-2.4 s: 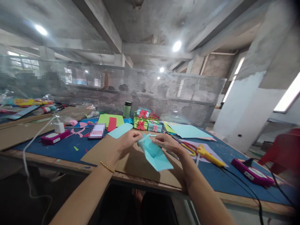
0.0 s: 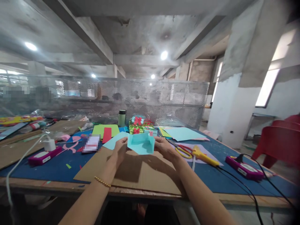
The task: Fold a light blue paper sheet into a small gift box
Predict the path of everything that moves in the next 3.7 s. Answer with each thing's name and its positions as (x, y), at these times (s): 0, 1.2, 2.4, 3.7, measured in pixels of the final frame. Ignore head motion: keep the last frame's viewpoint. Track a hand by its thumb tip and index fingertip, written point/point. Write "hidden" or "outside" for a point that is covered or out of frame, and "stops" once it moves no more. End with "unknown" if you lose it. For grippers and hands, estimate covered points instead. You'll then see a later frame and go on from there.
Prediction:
light blue folded paper box: (141, 144) (139, 159) (136, 167) (143, 146)
left hand: (133, 141)/(132, 142) (141, 146)/(140, 149) (144, 155)/(136, 154) (134, 137)/(134, 142)
right hand: (149, 140)/(148, 146) (148, 143)/(146, 148) (145, 153)/(150, 156) (146, 140)/(145, 138)

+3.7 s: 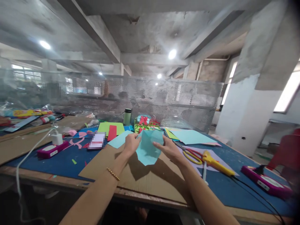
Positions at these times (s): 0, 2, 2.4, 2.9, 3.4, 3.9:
light blue folded paper box: (149, 147) (159, 167) (158, 172) (157, 170) (156, 170) (155, 169)
left hand: (140, 137)/(139, 142) (152, 154)/(145, 155) (152, 157)/(147, 158) (153, 153)/(148, 156) (151, 150)/(146, 154) (150, 150)/(144, 151)

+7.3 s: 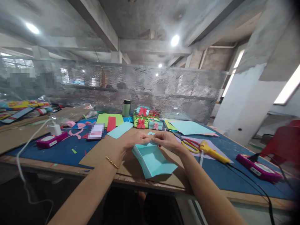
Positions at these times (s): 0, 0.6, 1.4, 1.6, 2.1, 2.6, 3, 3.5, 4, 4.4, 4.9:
light blue folded paper box: (154, 161) (155, 162) (155, 162) (155, 163) (155, 164) (155, 163) (155, 165) (153, 162) (156, 144) (154, 137) (153, 139)
left hand: (154, 142)/(145, 143) (155, 140)/(150, 144) (154, 141)/(147, 144) (153, 143)/(148, 145) (153, 145)/(148, 146) (153, 144)/(147, 145) (153, 145)/(146, 145) (152, 143)/(146, 144) (148, 131)/(145, 133) (147, 129)/(145, 132) (146, 132)/(143, 135)
right hand: (152, 139)/(155, 144) (153, 142)/(156, 145) (151, 142)/(157, 147) (152, 142)/(157, 146) (150, 143)/(154, 147) (151, 138)/(157, 146) (150, 145)/(154, 148) (153, 143)/(156, 148) (169, 120)/(160, 129) (159, 130)/(160, 132) (160, 129)/(165, 135)

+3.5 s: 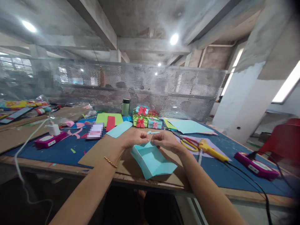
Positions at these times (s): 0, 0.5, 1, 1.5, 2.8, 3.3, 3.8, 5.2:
light blue folded paper box: (153, 161) (155, 143) (154, 136) (153, 138) (154, 139) (155, 140) (152, 144) (149, 150)
left hand: (151, 142)/(145, 143) (147, 130)/(144, 132) (146, 128)/(144, 131) (145, 131)/(143, 135) (151, 134)/(151, 135) (151, 137)/(152, 136) (150, 127)/(151, 136) (149, 134)/(147, 136)
right hand: (152, 142)/(155, 147) (168, 119)/(159, 128) (158, 129)/(160, 132) (159, 128)/(165, 134) (157, 129)/(161, 133) (157, 130)/(160, 132) (155, 130)/(159, 134) (151, 134)/(151, 135)

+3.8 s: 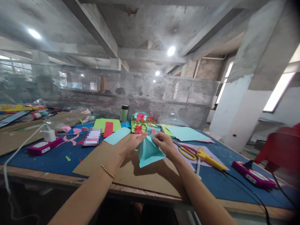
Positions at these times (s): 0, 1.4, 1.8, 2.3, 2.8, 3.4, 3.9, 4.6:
light blue folded paper box: (150, 152) (147, 158) (146, 159) (145, 159) (146, 158) (147, 159) stops
left hand: (148, 134)/(149, 143) (147, 141)/(144, 143) (146, 141)/(145, 142) (146, 141)/(145, 143) (147, 140)/(144, 143) stops
right hand: (152, 138)/(156, 141) (148, 141)/(149, 142) (149, 141)/(148, 144) (151, 142)/(147, 145) (150, 142)/(147, 144) (149, 140)/(151, 146) stops

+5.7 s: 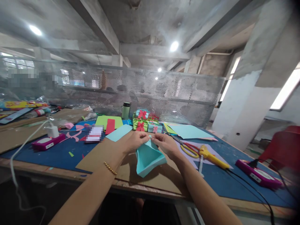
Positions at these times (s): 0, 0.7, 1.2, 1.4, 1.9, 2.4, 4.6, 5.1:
light blue folded paper box: (150, 159) (149, 159) (149, 162) (149, 160) (147, 162) (146, 161) (149, 144) (150, 157)
left hand: (152, 137)/(146, 143) (150, 142)/(148, 144) (151, 142)/(144, 144) (150, 140)/(145, 143) (149, 142)/(145, 145) (151, 143)/(148, 145) (148, 132)/(144, 134) (152, 141)/(148, 141)
right hand: (151, 139)/(154, 143) (152, 137)/(155, 144) (150, 141)/(155, 146) (151, 138)/(155, 145) (148, 143)/(154, 147) (151, 141)/(155, 147) (158, 133)/(160, 139) (158, 130)/(155, 138)

